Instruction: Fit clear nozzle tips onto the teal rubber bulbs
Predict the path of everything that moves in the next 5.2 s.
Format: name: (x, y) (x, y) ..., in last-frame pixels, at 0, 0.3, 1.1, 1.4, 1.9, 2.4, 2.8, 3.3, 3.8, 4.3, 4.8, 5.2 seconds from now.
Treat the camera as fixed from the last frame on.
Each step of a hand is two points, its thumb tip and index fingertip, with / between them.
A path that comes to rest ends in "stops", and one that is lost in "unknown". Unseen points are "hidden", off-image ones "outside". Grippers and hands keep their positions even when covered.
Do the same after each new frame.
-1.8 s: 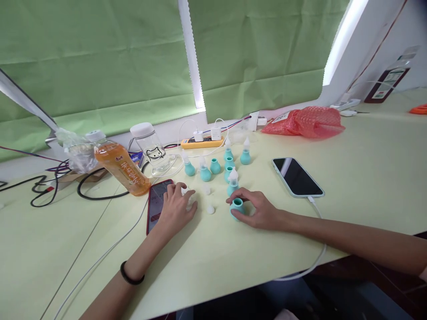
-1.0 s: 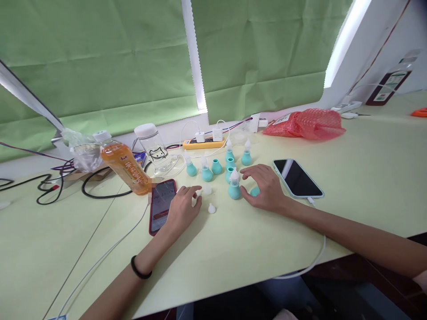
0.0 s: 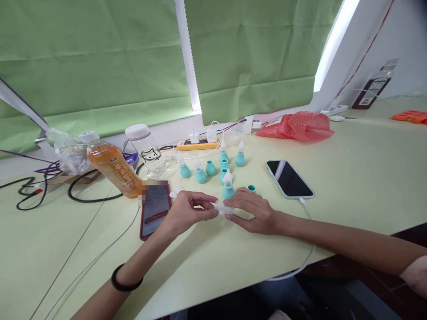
teal rubber bulb: (251, 189) (251, 189) (251, 189) (251, 189) (251, 189) (251, 189) (251, 189) (237, 218) (230, 204) (231, 210) (233, 213) (236, 216)
clear plastic nozzle base: (222, 208) (222, 211) (224, 215) (226, 216) (224, 219) (223, 226) (217, 211) (221, 223) (207, 213) (219, 211) (219, 214) (227, 218)
left hand: (219, 214)/(220, 203) (214, 214)/(216, 208) (217, 222)/(225, 212) (219, 226)/(226, 214) (221, 227)/(222, 215) (224, 231)/(225, 223) (217, 216)/(216, 203) (223, 225)/(219, 215) (214, 215)/(210, 209) (215, 216)/(217, 205) (217, 219)/(219, 207) (220, 228)/(226, 216)
right hand: (230, 217)/(224, 206) (226, 218)/(221, 211) (227, 217)/(224, 222) (227, 211)/(228, 223) (224, 211)/(228, 227) (224, 216)/(227, 232) (248, 191)/(250, 169) (232, 217)/(233, 208) (224, 211)/(229, 202) (229, 210)/(227, 201) unknown

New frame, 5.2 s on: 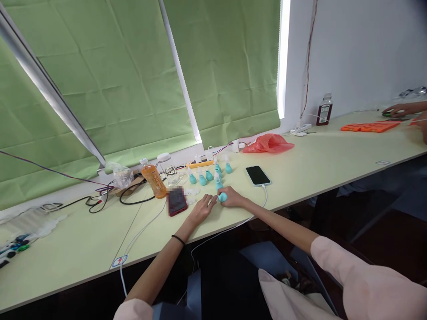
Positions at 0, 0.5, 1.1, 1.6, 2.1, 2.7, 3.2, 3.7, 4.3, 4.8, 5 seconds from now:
teal rubber bulb: (223, 197) (221, 196) (222, 198) (226, 184) (221, 197) (221, 193) stops
clear plastic nozzle base: (218, 198) (215, 198) (216, 200) (220, 181) (214, 197) (214, 190) stops
white cone nozzle tip: hidden hidden hidden (206, 197) (206, 197) (206, 197) (207, 189) stops
left hand: (214, 204)/(218, 198) (214, 203)/(216, 197) (215, 203)/(216, 197) (195, 188)/(197, 185) (198, 187)/(201, 186) (203, 188)/(206, 190) (207, 190)/(209, 189) (207, 188)/(210, 186) (209, 188)/(212, 188) stops
right hand: (219, 203)/(218, 199) (217, 200)/(215, 196) (219, 203)/(219, 201) (221, 187)/(222, 189) (214, 203)/(214, 198) (214, 194)/(216, 197) stops

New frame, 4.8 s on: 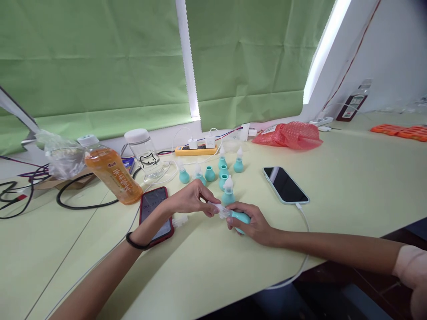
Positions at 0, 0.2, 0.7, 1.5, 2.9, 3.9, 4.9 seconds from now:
teal rubber bulb: (241, 218) (242, 219) (258, 191) (241, 181) stops
clear plastic nozzle base: (225, 212) (225, 213) (257, 177) (242, 171) stops
white cone nozzle tip: (218, 208) (219, 208) (257, 168) (243, 165) stops
left hand: (220, 213)/(224, 210) (220, 214)/(224, 211) (198, 184)/(204, 174) (192, 201)/(198, 196) (202, 196)/(202, 201) (223, 213)/(228, 214) (225, 211)/(228, 211)
right hand: (228, 220)/(226, 217) (228, 221)/(226, 217) (256, 184)/(254, 178) (241, 178)/(249, 164) (230, 227)/(225, 218) (229, 222)/(225, 214) (229, 220)/(226, 211)

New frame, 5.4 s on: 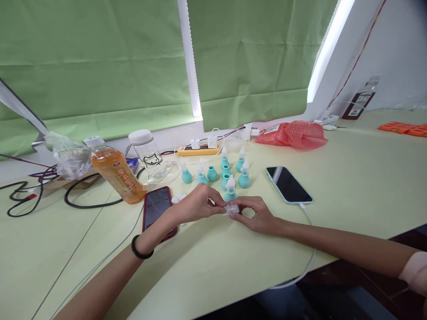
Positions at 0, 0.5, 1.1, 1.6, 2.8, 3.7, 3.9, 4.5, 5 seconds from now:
teal rubber bulb: (212, 174) (212, 174) (212, 174) (212, 174) (212, 174) (217, 173) (218, 173) (218, 207) (218, 224)
clear plastic nozzle base: (232, 209) (233, 213) (233, 216) (235, 214) (233, 212) (235, 212) (236, 211) (242, 205) (230, 214)
left hand: (228, 211)/(231, 212) (234, 209)/(236, 207) (233, 212)/(234, 208) (237, 211)/(237, 205) (194, 191)/(195, 190) (213, 169)/(213, 172) (216, 170)/(216, 170) (222, 203)/(219, 195) (229, 224)/(229, 219)
right hand: (232, 217)/(228, 207) (233, 219)/(229, 211) (234, 222)/(228, 212) (234, 220)/(230, 210) (232, 220)/(226, 209) (233, 218)/(228, 208) (234, 218)/(231, 209) (241, 212)/(238, 203) (234, 220)/(239, 219)

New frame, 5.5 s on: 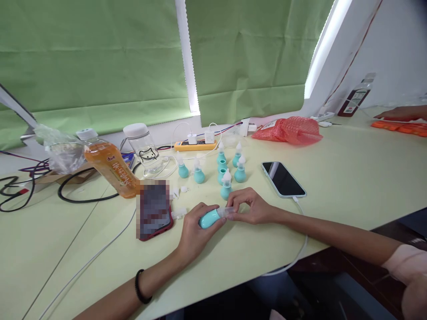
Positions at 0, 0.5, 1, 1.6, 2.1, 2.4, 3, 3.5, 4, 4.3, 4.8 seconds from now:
teal rubber bulb: (209, 219) (209, 218) (214, 223) (215, 224) (221, 212) (229, 218) (235, 213) (236, 223) (236, 227) (240, 223) (240, 215)
clear plastic nozzle base: (226, 212) (225, 211) (228, 217) (226, 218) (237, 199) (234, 201) (218, 210) (220, 222) (221, 228) (224, 227) (223, 209)
white cone nozzle tip: hidden hidden hidden hidden hidden hidden (205, 213) (208, 220) (212, 226) (212, 225) (213, 206)
left hand: (224, 219)/(221, 210) (224, 219)/(221, 210) (225, 225)/(225, 216) (225, 224)/(223, 216) (218, 215)/(212, 193) (183, 189)/(190, 183) (213, 223)/(206, 211) (217, 231)/(215, 226) (221, 236)/(214, 234) (223, 237)/(216, 231) (219, 214)/(218, 212)
right hand: (229, 218)/(240, 218) (230, 217)/(226, 211) (230, 221)/(224, 216) (226, 219)/(222, 216) (229, 209)/(225, 204) (229, 210)/(225, 208) (224, 220)/(216, 210) (225, 231)/(217, 223) (229, 235)/(222, 230) (229, 237)/(222, 233) (225, 222)/(222, 216)

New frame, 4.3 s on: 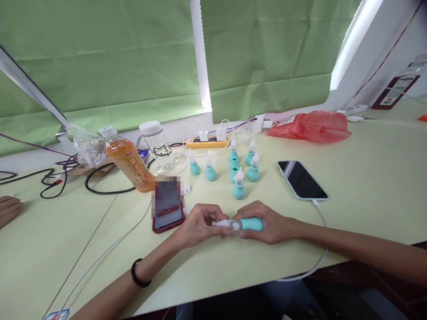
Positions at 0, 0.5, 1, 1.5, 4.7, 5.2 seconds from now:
teal rubber bulb: (252, 224) (253, 215) (252, 218) (251, 229) (184, 175) (184, 175)
clear plastic nozzle base: (235, 226) (235, 208) (234, 213) (237, 211) (181, 165) hidden
white cone nozzle tip: (223, 223) (224, 204) (223, 208) (227, 203) (179, 159) hidden
left hand: (234, 237)/(227, 230) (230, 213)/(230, 210) (230, 216)/(234, 220) (233, 211)/(240, 212) unknown
right hand: (241, 237)/(233, 232) (236, 221)/(233, 215) (235, 223)/(232, 221) (238, 218)/(238, 226) (242, 242)/(235, 238) (240, 246)/(234, 241)

